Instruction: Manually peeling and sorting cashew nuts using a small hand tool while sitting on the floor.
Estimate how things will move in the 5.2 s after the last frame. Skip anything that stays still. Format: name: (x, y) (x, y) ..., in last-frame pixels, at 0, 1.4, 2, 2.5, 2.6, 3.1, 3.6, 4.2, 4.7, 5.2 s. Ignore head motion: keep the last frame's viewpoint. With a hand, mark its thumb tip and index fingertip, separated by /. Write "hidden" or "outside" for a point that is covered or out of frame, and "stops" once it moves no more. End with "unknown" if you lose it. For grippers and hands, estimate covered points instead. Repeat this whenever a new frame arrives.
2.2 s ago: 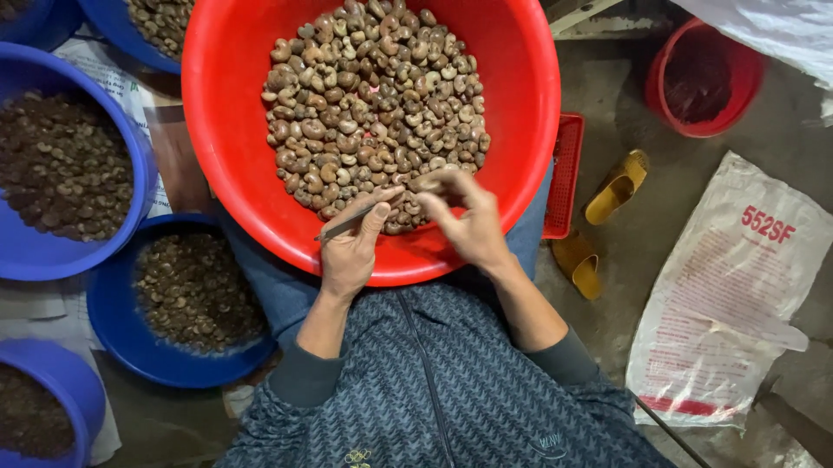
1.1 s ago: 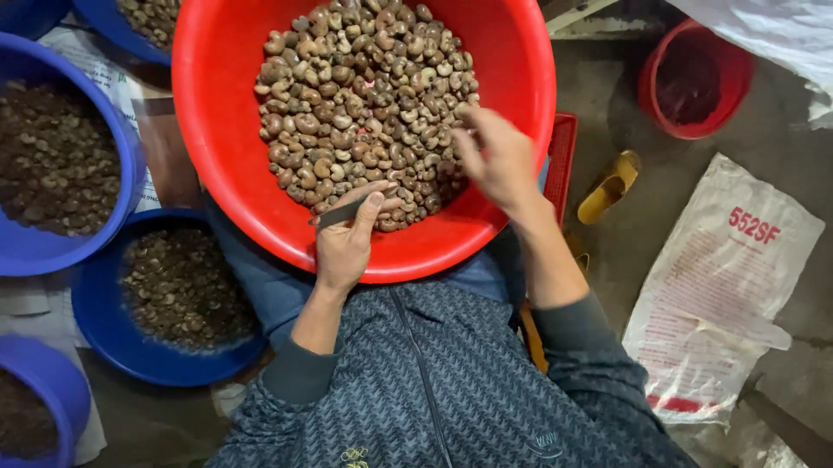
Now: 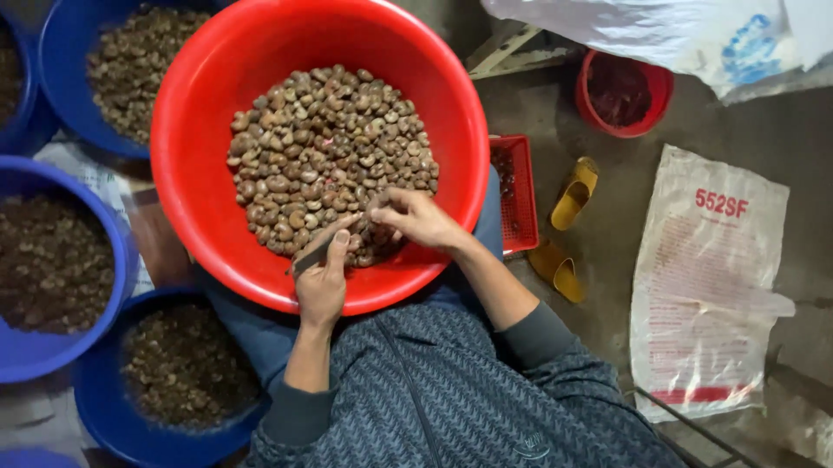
small metal peeling knife: (314, 256) (326, 260) (326, 258) (325, 260) (328, 261) (324, 261) (328, 257) (332, 262) stops
cashew nut: (371, 216) (380, 221) (377, 227) (378, 229) (380, 229) (380, 229) (380, 231) (381, 231) (379, 233) (379, 227)
left hand: (343, 233)/(351, 221) (367, 236)/(370, 223) (365, 234)/(370, 225) (365, 235)/(370, 223) (368, 237)/(372, 227) (367, 237)/(372, 228) (367, 237)/(372, 226) (371, 239)/(374, 228) stops
right hand: (376, 213)/(374, 208) (388, 234)/(374, 210) (378, 242)/(372, 212) (378, 244)/(372, 214) (378, 242)/(373, 214) (378, 245)/(377, 220) (380, 242)/(376, 221) (379, 243)/(370, 217) (380, 248)/(375, 221) (383, 241)/(384, 215)

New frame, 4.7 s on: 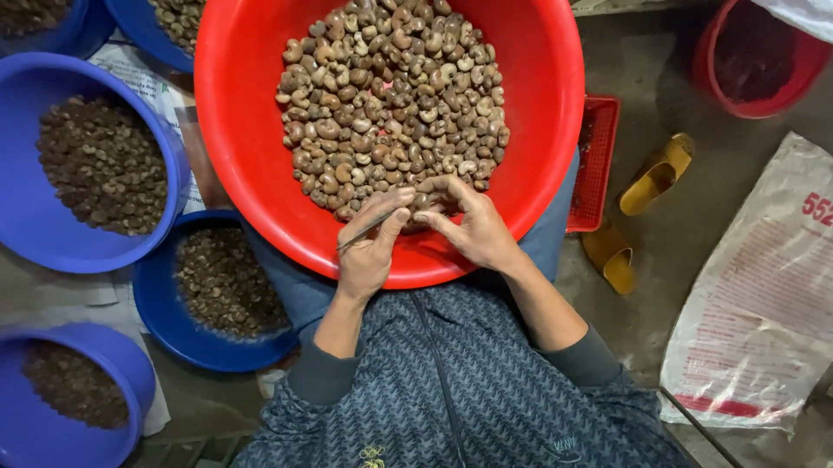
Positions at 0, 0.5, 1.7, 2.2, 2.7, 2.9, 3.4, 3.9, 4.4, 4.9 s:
small metal peeling knife: (367, 229) (361, 231) (362, 234) (351, 223) (356, 221) (355, 222) (352, 218) (351, 220) (354, 235) (359, 234)
cashew nut: (420, 203) (422, 195) (422, 205) (621, 129) hidden hidden hidden hidden hidden hidden
cashew nut: hidden hidden hidden hidden hidden hidden hidden (439, 104) (419, 192) (419, 197)
left hand: (410, 212)/(416, 199) (407, 214)/(412, 199) (409, 215)/(415, 204) (394, 203)/(402, 193) (399, 202)/(408, 193) (397, 203)/(406, 193) (393, 202)/(400, 194) (389, 204)/(398, 193) (393, 210)/(403, 193) (409, 216)/(416, 203)
right hand: (420, 217)/(419, 187) (424, 211)/(429, 181) (424, 213)/(413, 188) (626, 132)/(638, 121) (626, 125)/(650, 104) (485, 128)/(488, 100) (449, 110)/(444, 88) (439, 119)/(439, 96) (425, 207)/(418, 174) (428, 212)/(420, 179)

